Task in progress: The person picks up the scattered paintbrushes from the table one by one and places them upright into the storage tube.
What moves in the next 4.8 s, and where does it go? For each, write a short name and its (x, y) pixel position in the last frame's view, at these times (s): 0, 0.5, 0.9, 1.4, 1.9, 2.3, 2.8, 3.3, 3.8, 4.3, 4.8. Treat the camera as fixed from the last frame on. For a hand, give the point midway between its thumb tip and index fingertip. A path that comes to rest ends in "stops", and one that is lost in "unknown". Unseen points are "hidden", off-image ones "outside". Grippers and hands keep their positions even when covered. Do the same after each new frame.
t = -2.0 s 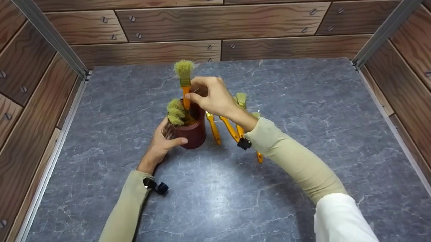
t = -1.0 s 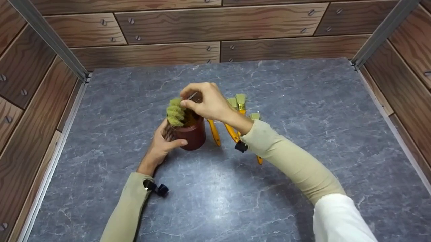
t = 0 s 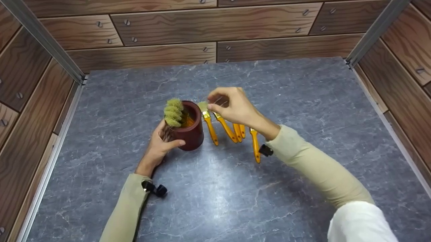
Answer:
orange-handled paintbrush: (255, 140) (255, 140) (255, 140) (255, 140) (254, 136) (253, 136) (254, 125) (242, 114) (228, 97) (211, 84) (193, 80)
right hand: (214, 108) (231, 119) (245, 129) (256, 139) (259, 142) (259, 142) (258, 131) (247, 121) (234, 105) (216, 93) (199, 89)

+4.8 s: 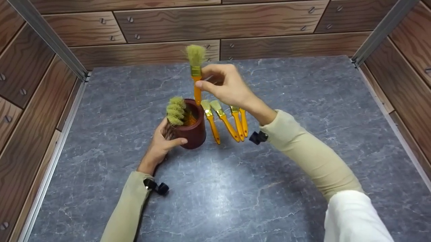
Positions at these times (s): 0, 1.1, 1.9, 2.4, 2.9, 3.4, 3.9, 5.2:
orange-handled paintbrush: (197, 78) (182, 103) (179, 105) (176, 99) stops
right hand: (202, 87) (188, 98) (188, 104) (200, 100) (223, 102) (240, 111) (248, 119) (249, 120)

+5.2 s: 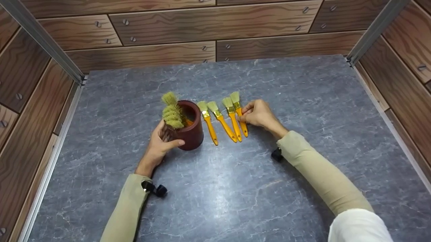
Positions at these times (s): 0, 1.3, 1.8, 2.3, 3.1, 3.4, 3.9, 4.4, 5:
orange-handled paintbrush: (240, 114) (226, 84) (210, 79) (197, 84) (182, 111) stops
right hand: (246, 120) (233, 94) (216, 91) (203, 96) (207, 100) (220, 102) (235, 112) (239, 126) (240, 124)

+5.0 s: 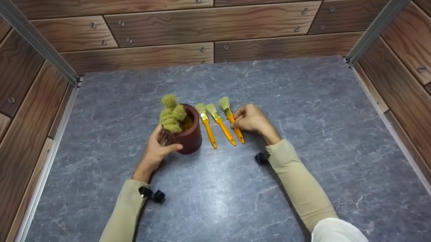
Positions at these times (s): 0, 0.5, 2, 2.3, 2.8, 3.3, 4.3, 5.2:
orange-handled paintbrush: (232, 120) (233, 103) (201, 86) (194, 91) (188, 100) (182, 123) hidden hidden
right hand: (239, 126) (239, 112) (208, 97) (202, 101) (196, 107) (200, 106) (224, 125) (227, 128)

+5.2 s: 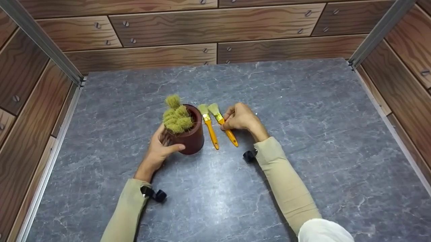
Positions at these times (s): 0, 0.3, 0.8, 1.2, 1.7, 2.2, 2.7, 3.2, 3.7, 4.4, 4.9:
orange-handled paintbrush: (223, 124) (224, 123) (222, 117) (223, 111) (219, 99) (213, 89) (200, 98) hidden hidden hidden hidden
right hand: (229, 129) (230, 127) (228, 121) (228, 114) (225, 104) (220, 96) (209, 103) (203, 107) (205, 105) (212, 114) (217, 126)

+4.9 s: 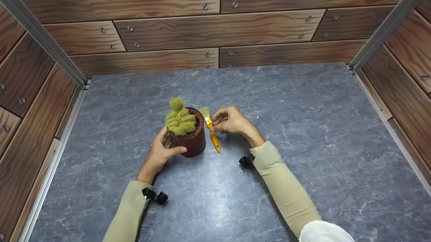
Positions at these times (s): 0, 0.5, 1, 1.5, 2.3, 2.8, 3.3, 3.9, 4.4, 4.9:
orange-handled paintbrush: (211, 129) (211, 129) (211, 129) (212, 129) (210, 128) (212, 120) (213, 106) (212, 93) (212, 90) (210, 89)
right hand: (218, 129) (219, 133) (218, 135) (219, 135) (221, 135) (222, 127) (221, 115) (219, 103) (219, 101) (217, 100)

